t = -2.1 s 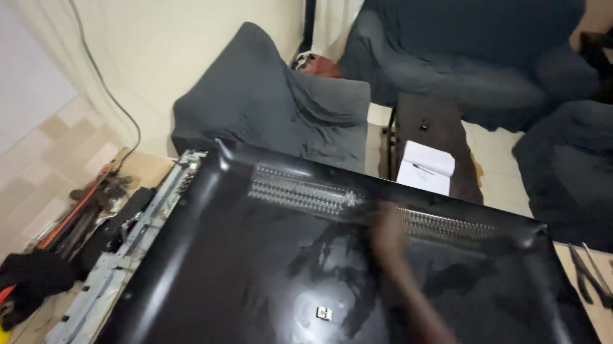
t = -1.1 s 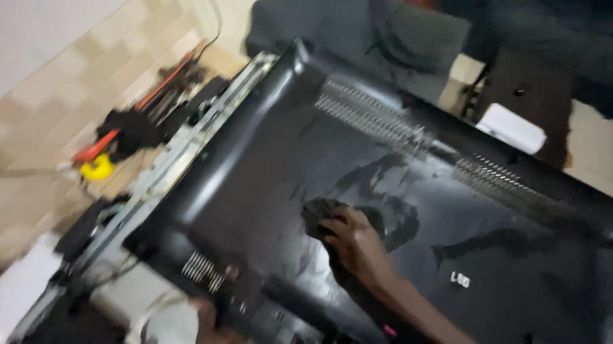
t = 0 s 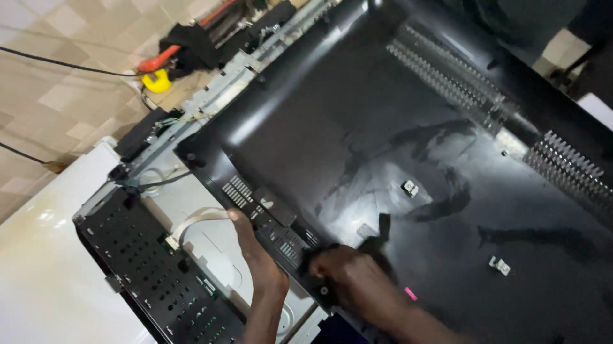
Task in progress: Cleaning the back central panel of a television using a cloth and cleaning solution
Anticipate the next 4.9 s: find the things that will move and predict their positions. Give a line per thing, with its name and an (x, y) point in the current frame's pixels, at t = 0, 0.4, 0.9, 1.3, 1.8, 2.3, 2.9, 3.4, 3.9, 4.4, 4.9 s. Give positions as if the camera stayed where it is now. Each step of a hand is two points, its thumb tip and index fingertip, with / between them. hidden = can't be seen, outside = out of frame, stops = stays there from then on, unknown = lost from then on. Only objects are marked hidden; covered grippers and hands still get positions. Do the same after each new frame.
black cleaning cloth: (350, 256) (344, 252) (330, 270) (319, 291) (311, 265) (325, 275) (369, 242) (346, 274) (389, 315) (389, 331) (361, 331)
black plastic TV back panel: (441, 205) (441, 206) (440, 209) (442, 206) (442, 211) (437, 206) (438, 209) (440, 214) (438, 217) (446, 222) (446, 222)
left hand: (234, 218)/(264, 205) (226, 221)/(256, 199) (230, 218)/(252, 199) (233, 218)/(254, 194) (233, 216)/(261, 196) (227, 219)/(254, 202) (234, 221)/(251, 200) (236, 221)/(256, 199) (234, 222)/(261, 208) (236, 218)/(262, 200) (240, 217)/(267, 207)
right hand: (336, 288)/(319, 276) (325, 285)/(311, 279) (320, 288)/(309, 286) (332, 305)/(315, 287) (318, 273)/(313, 271) (331, 286)/(317, 291) (403, 275)/(382, 248) (352, 300)/(348, 289) (395, 330)/(394, 321) (346, 342)/(340, 316) (355, 342)/(350, 332)

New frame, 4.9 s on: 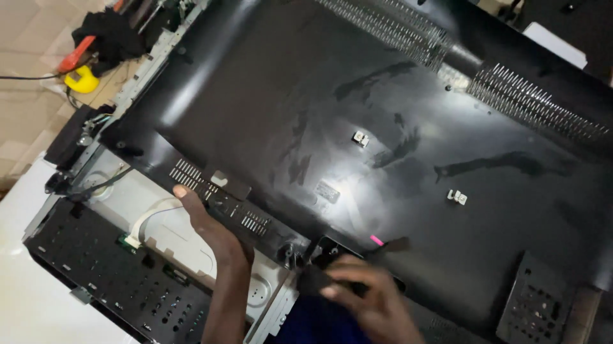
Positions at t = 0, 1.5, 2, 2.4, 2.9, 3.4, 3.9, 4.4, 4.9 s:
black cleaning cloth: (330, 282) (485, 267) (485, 267) (484, 279) (445, 277) (424, 270) (508, 287) outside (570, 303)
small clear bottle with white cap: hidden outside outside outside (490, 208) (444, 158) stops
black plastic TV back panel: (400, 162) (410, 141) stops
right hand: (325, 293)/(319, 286) outside outside (587, 306)/(596, 276) (478, 218)/(488, 194) (444, 177)/(459, 142) (540, 263)/(528, 248) outside outside

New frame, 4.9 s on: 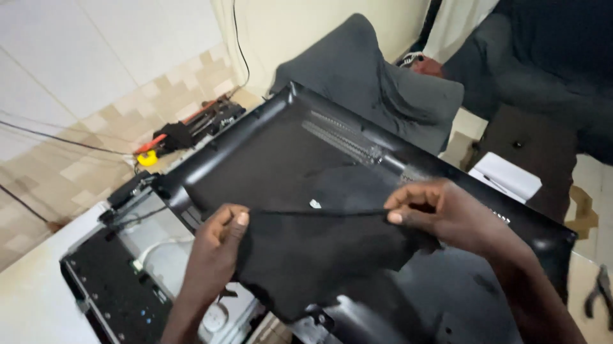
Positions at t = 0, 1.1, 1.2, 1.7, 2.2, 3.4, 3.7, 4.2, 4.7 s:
black cleaning cloth: (321, 256) (289, 182) (290, 183) (269, 152) (264, 127) (266, 164) (270, 147) (267, 131) (268, 114)
left hand: (243, 218)/(255, 220) (276, 165)/(272, 157) (274, 168)/(275, 161) (241, 118)/(249, 121) (232, 115)/(236, 102) (246, 145)/(244, 142) (244, 139)/(246, 145) (244, 133)/(239, 129) (224, 108)/(223, 132)
right hand: (394, 218)/(386, 217) (294, 218)/(310, 220) (290, 220)/(303, 222) (314, 170)/(318, 168) (310, 127)/(311, 116) (317, 133)/(320, 138) (314, 134)/(311, 131) (305, 125)/(311, 122) (324, 106)/(328, 127)

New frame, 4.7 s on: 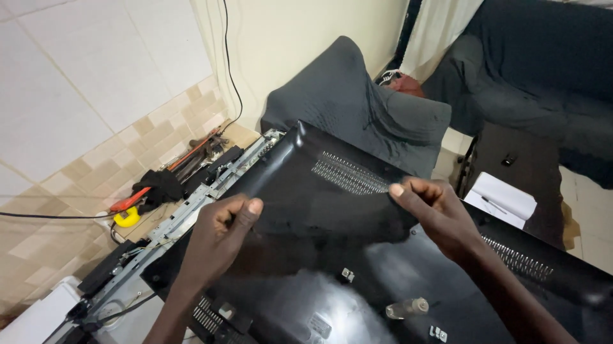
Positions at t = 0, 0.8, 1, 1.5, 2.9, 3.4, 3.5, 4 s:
black cleaning cloth: (326, 212) (317, 267) (319, 273) (323, 278) (327, 266) (321, 261) (321, 262) (321, 270)
left hand: (256, 201)/(254, 230) (278, 234)/(284, 229) (277, 283)/(281, 284) (325, 248)/(319, 244) (338, 225)/(329, 226) (294, 296)/(291, 288) (295, 288)/(290, 286) (287, 301)/(280, 292)
right hand: (391, 189)/(397, 215) (363, 233)/(365, 229) (377, 265)/(373, 261) (355, 250)/(357, 243) (360, 247)/(361, 241) (367, 242)/(364, 241) (369, 244)/(365, 243) (377, 271)/(371, 271)

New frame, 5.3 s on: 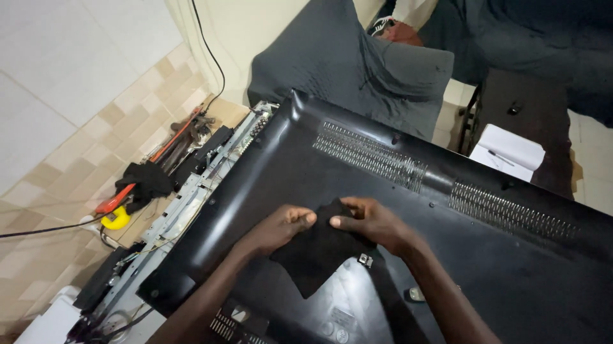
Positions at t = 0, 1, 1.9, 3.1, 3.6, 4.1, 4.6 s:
black cleaning cloth: (318, 248) (337, 255) outside (355, 336) outside (378, 335) (383, 336)
small clear bottle with white cap: (418, 294) (418, 294) (418, 294) (418, 294) (452, 340) (444, 340) outside
left hand: (314, 217)/(308, 234) (328, 279)/(328, 265) (395, 338)/(376, 333) (332, 343)/(344, 320) outside/(370, 314) outside/(381, 335) outside/(381, 337)
right hand: (331, 222)/(331, 212) (397, 264)/(392, 241) outside/(418, 336) (449, 333)/(463, 288) outside/(439, 332) outside/(430, 329) outside/(439, 337)

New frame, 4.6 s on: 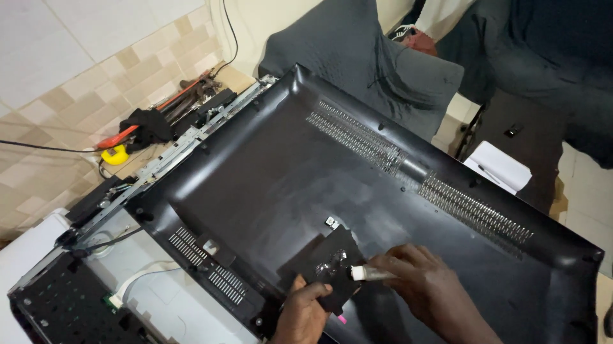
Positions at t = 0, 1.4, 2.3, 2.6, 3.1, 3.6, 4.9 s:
black cleaning cloth: (328, 268) (335, 273) (326, 257) (348, 267) (362, 272) (386, 309) (353, 293)
small clear bottle with white cap: (376, 273) (357, 249) (576, 329) outside outside outside hidden
left hand: (323, 291)/(326, 271) (331, 294)/(337, 264) (328, 281)/(325, 243) (331, 260)/(344, 240) (341, 253)/(373, 261) (354, 270)/(380, 280) (339, 292)/(348, 282)
right hand: (387, 285)/(370, 266) (365, 266)/(354, 245) (561, 341)/(595, 330) outside outside outside/(455, 324) (364, 295)/(365, 292)

